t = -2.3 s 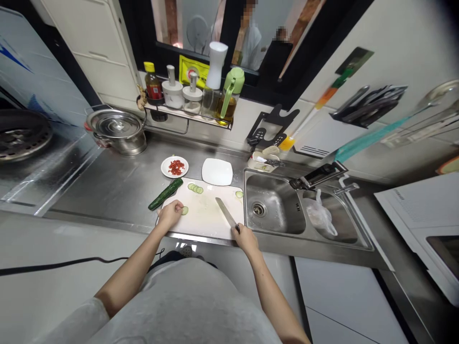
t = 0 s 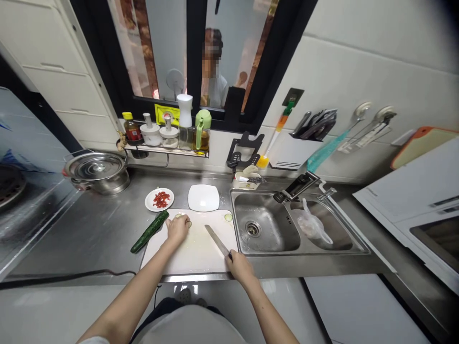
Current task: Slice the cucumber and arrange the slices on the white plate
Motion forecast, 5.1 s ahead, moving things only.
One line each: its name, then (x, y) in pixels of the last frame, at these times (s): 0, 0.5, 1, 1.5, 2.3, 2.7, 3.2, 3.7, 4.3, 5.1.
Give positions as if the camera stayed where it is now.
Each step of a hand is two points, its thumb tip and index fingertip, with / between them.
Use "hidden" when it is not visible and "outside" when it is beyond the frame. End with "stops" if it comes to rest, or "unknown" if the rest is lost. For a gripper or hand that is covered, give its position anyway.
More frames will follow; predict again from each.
kitchen knife with black handle: (221, 246) (220, 249) (212, 261) (208, 258) (206, 257) (205, 257) (212, 260) (223, 252) (221, 251) (221, 249)
cucumber slice: (187, 220) (189, 243) (188, 242) (187, 244) (188, 244) (188, 244) (189, 244) (190, 243) (180, 243) hidden
left hand: (187, 222)/(189, 223) (186, 242)/(187, 240) (182, 241)/(185, 240) (181, 241)/(185, 240) (182, 241)/(185, 240) (182, 242)/(185, 240) (185, 241)/(185, 240) (188, 241)/(184, 238) (175, 242)/(177, 240) (179, 223)/(179, 219)
right hand: (229, 257)/(229, 259) (226, 259)/(228, 259) (221, 272)/(223, 271) (218, 270)/(219, 268) (214, 268)/(216, 265) (214, 268)/(215, 265) (222, 272)/(225, 271) (229, 265)/(233, 267) (228, 262)/(232, 265) (227, 261)/(231, 264)

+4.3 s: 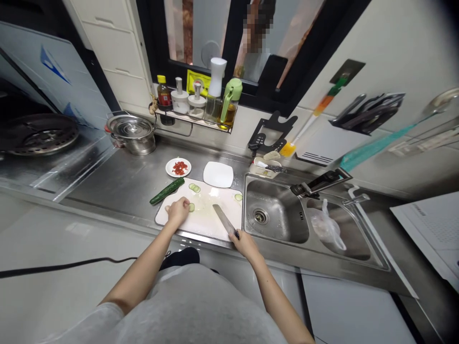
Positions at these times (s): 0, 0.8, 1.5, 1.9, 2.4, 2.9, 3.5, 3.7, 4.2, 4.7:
kitchen knife with black handle: (227, 223) (227, 221) (228, 223) (225, 222) (214, 225) (212, 222) (210, 219) (209, 218) (209, 218) (225, 218)
cucumber slice: (191, 206) hidden hidden hidden (174, 206) stops
cucumber slice: (197, 189) (196, 189) (197, 188) (199, 202) (197, 204) stops
left hand: (187, 205)/(189, 204) (193, 191)/(193, 188) (194, 188)/(196, 188) (195, 200)/(196, 198) (191, 203)/(195, 202) (191, 203)/(196, 202) (191, 202)/(196, 202) (191, 202)/(196, 203) (191, 202)/(196, 202) (196, 204)/(197, 203)
right hand: (231, 233)/(234, 237) (230, 232)/(233, 236) (230, 232)/(232, 238) (228, 234)/(231, 237) (220, 236)/(223, 239) (217, 234)/(220, 235) (215, 229)/(217, 231) (215, 229)/(217, 230) (214, 229)/(217, 229) (228, 229)/(230, 232)

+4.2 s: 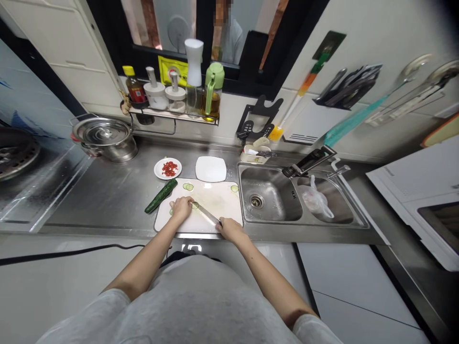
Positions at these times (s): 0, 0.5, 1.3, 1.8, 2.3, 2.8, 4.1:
kitchen knife with black handle: (210, 216) (226, 213) (226, 211) (227, 210) (227, 212) (226, 212) (215, 220)
cucumber slice: (195, 204) (198, 205) (178, 209) hidden hidden hidden (172, 210)
cucumber slice: (189, 187) (189, 187) (189, 187) (190, 184) (189, 182) (192, 188) (196, 206)
left hand: (189, 203)/(193, 202) (194, 204)/(195, 203) (175, 208)/(178, 207) (192, 188)/(193, 181) (193, 185)/(194, 185) (192, 186)/(193, 186) (191, 204)/(195, 202)
right hand: (217, 225)/(219, 225) (230, 223)/(233, 225) (231, 221)/(232, 224) (231, 221)/(231, 223) (231, 222)/(232, 225) (231, 221)/(232, 224) (223, 231)/(227, 232)

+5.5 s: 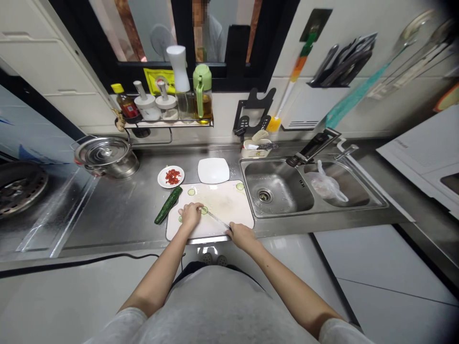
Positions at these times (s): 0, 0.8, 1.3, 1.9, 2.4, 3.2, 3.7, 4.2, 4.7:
kitchen knife with black handle: (220, 221) (234, 210) (233, 212) (232, 211) (233, 210) (232, 209) (231, 214) (227, 223) (225, 223)
cucumber slice: (204, 210) (205, 211) (199, 213) (183, 216) stops
cucumber slice: (191, 191) (191, 191) (191, 191) (191, 191) (192, 191) (196, 194) (205, 210) stops
left hand: (198, 209)/(203, 207) (202, 209)/(202, 207) (194, 210)/(196, 209) (179, 215)/(181, 214) (190, 192)/(190, 187) (193, 192)/(194, 192) (200, 207)/(202, 206) stops
right hand: (227, 230)/(230, 230) (240, 220)/(243, 223) (239, 221)/(242, 224) (238, 221)/(241, 223) (238, 221)/(241, 223) (238, 221)/(242, 223) (238, 223)/(242, 225) (236, 232)/(240, 233) (235, 232)/(239, 233)

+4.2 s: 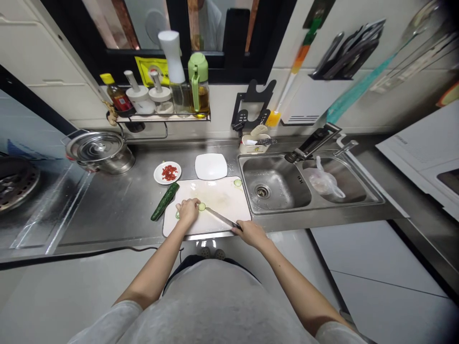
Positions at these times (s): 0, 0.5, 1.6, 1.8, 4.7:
kitchen knife with black handle: (224, 220) (222, 219) (219, 215) (219, 214) (244, 201)
right hand: (233, 228)/(237, 230) (232, 229)/(236, 229) (227, 224)/(230, 223) (227, 223)/(230, 223) (226, 168)/(227, 167)

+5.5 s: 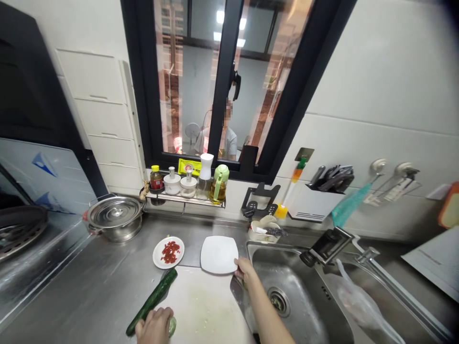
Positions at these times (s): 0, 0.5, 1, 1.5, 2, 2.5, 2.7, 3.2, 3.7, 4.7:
white square plate: (219, 255) (213, 315) (211, 328) (210, 329) (209, 336) stops
cucumber slice: (172, 325) (172, 326) (171, 325) (169, 327) (171, 323) (202, 324) (203, 324) (209, 298) (209, 295) (210, 294)
left hand: (167, 315)/(173, 319) (168, 317)/(172, 321) (166, 317)/(169, 322) (164, 319)/(169, 321) (166, 318)/(172, 314) (199, 322)/(207, 309) (203, 321)/(206, 308) (207, 289)/(209, 298) (208, 295)/(206, 300) (210, 299)/(207, 287)
right hand: (232, 258)/(234, 259) (231, 317)/(234, 327) (230, 334)/(234, 342) (235, 339)/(235, 322) (239, 323)/(239, 309) (206, 329)/(201, 325) (211, 320)/(207, 324) (216, 297)/(210, 292) (213, 302)/(210, 301) (212, 303)/(211, 307)

